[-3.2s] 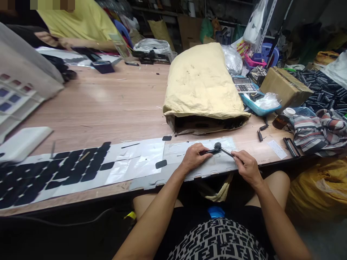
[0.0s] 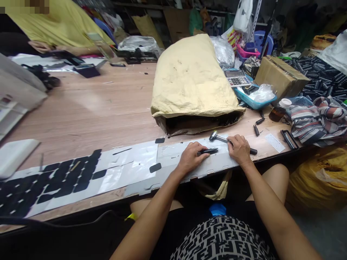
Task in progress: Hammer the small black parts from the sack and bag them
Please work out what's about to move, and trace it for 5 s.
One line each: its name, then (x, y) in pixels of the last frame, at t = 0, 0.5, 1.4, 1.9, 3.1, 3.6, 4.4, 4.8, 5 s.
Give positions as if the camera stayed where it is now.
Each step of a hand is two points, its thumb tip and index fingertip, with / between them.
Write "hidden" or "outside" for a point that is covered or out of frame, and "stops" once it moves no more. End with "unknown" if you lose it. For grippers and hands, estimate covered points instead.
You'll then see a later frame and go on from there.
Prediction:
small metal hammer with black grip: (232, 143) (235, 146) (228, 150) (234, 143) (233, 144) (233, 144) (234, 144) stops
left hand: (207, 152)/(207, 149) (208, 152)/(208, 149) (208, 152)/(207, 149) (206, 153)/(205, 150) (214, 102)/(216, 111) (210, 71)/(216, 75) (213, 127)/(210, 125) (209, 153)/(209, 150) (209, 153)/(209, 150)
right hand: (229, 143)/(227, 140) (235, 145)/(229, 141) (228, 150)/(224, 147) (232, 142)/(229, 140) (232, 144)/(229, 141) (232, 145)/(229, 141) (232, 144)/(229, 141) (233, 143)/(229, 140) (235, 146)/(230, 142)

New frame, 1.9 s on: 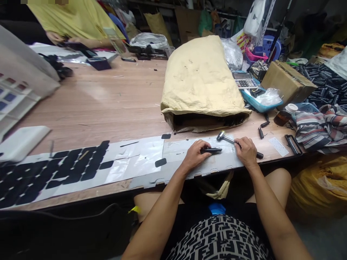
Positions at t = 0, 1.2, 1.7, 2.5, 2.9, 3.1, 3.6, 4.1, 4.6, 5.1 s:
small metal hammer with black grip: (239, 145) (238, 145) (238, 146) (239, 146) (239, 146) (241, 148) (237, 155) (237, 147) (237, 144) (236, 144)
small black cylindrical part: hidden hidden hidden hidden (212, 151) (212, 150) (212, 150) (211, 150) (212, 145) (205, 189)
left hand: (211, 153)/(210, 149) (223, 104)/(224, 112) (222, 74)/(226, 78) (219, 127)/(217, 126) (214, 153)/(214, 150) (214, 152)/(214, 150) (213, 153)/(214, 150) (213, 152)/(213, 149) (209, 144)/(210, 152) (214, 187)/(209, 196)
right hand: (237, 144)/(234, 141) (237, 146)/(234, 142) (236, 146)/(234, 143) (237, 146)/(234, 142) (238, 145)/(234, 141) (240, 148)/(236, 144) (236, 156)/(231, 152) (235, 146)/(232, 143) stops

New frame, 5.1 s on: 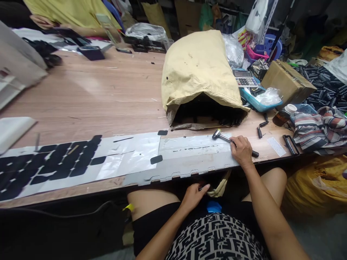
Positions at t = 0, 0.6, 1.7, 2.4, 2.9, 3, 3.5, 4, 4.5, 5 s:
small metal hammer with black grip: (234, 143) (235, 144) (236, 144) (233, 158) (234, 147) (238, 144) stops
small black cylindrical part: hidden hidden (211, 149) (211, 148) (212, 149) (212, 149) (211, 146) (209, 183) hidden hidden
left hand: (211, 185)/(206, 194) (216, 169)/(217, 170) (212, 151)/(211, 146) (212, 150)/(211, 147) (211, 150)/(210, 147) (211, 150)/(210, 147) (208, 150)/(208, 148) (211, 182)/(209, 183) (208, 183)/(208, 184) (213, 187)/(211, 187)
right hand: (233, 143)/(230, 140) (233, 143)/(230, 140) (234, 143)/(230, 139) (233, 157)/(227, 153) (234, 147)/(229, 143) (236, 144)/(233, 140) stops

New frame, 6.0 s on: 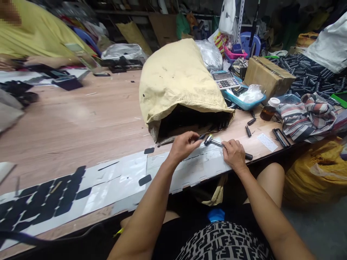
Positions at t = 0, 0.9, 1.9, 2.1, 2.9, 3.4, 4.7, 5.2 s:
small metal hammer with black grip: (228, 147) (224, 160) (228, 147) (227, 146) (228, 147) (228, 148) (224, 160) (221, 154)
small black cylindrical part: (199, 138) (199, 155) (198, 152) (201, 175) hidden hidden hidden hidden
left hand: (202, 140)/(200, 138) (201, 156)/(202, 152) (195, 150)/(198, 156) (198, 176)/(204, 174) (211, 187)/(211, 193) (215, 127)/(213, 126) (201, 156)/(202, 153) (201, 156)/(201, 153)
right hand: (224, 148)/(222, 143) (224, 159)/(219, 156) (225, 146)/(223, 143) (225, 146)/(223, 143) (225, 147)/(223, 143) (224, 148)/(223, 144) (223, 159)/(218, 155) (219, 153)/(216, 150)

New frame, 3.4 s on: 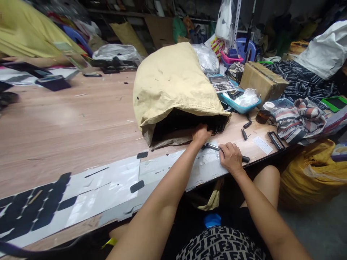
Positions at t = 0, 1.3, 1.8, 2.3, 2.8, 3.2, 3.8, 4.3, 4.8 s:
small metal hammer with black grip: (224, 151) (220, 163) (217, 157) (222, 148) stops
small black cylindrical part: hidden (195, 159) (195, 158) (197, 169) hidden hidden hidden hidden hidden
small black cylindrical part: hidden hidden hidden hidden hidden hidden (183, 138) (184, 137) (189, 154)
left hand: (212, 130)/(210, 129) (197, 160)/(198, 157) (196, 160)/(197, 157) (197, 174)/(199, 168) (203, 194)/(205, 193) (200, 172)/(202, 178) (177, 143)/(178, 132) (182, 142)/(185, 133) (192, 155)/(192, 152)
right hand: (221, 151)/(219, 147) (219, 162)/(214, 159) (215, 157)/(212, 154) (218, 147)/(217, 144) stops

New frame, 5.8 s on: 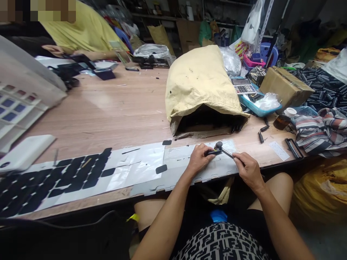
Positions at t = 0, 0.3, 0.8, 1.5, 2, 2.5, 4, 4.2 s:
small metal hammer with black grip: (235, 158) (233, 158) (237, 150) (238, 149) (239, 149) (238, 149) (234, 160) (235, 160)
small black cylindrical part: (213, 153) (212, 152) (213, 153) (221, 194) hidden hidden hidden hidden
left hand: (213, 155)/(214, 151) (213, 155)/(214, 152) (213, 154)/(213, 151) (218, 197)/(220, 194) (214, 192)/(213, 195) (215, 123)/(211, 122) (212, 156)/(213, 153) (212, 157)/(213, 153)
right hand: (236, 158)/(231, 155) (234, 159)/(229, 155) (235, 149)/(232, 146) (235, 148)/(234, 145) (235, 148)/(234, 145) (235, 148)/(234, 145) (234, 159)/(230, 157) (233, 159)/(230, 157)

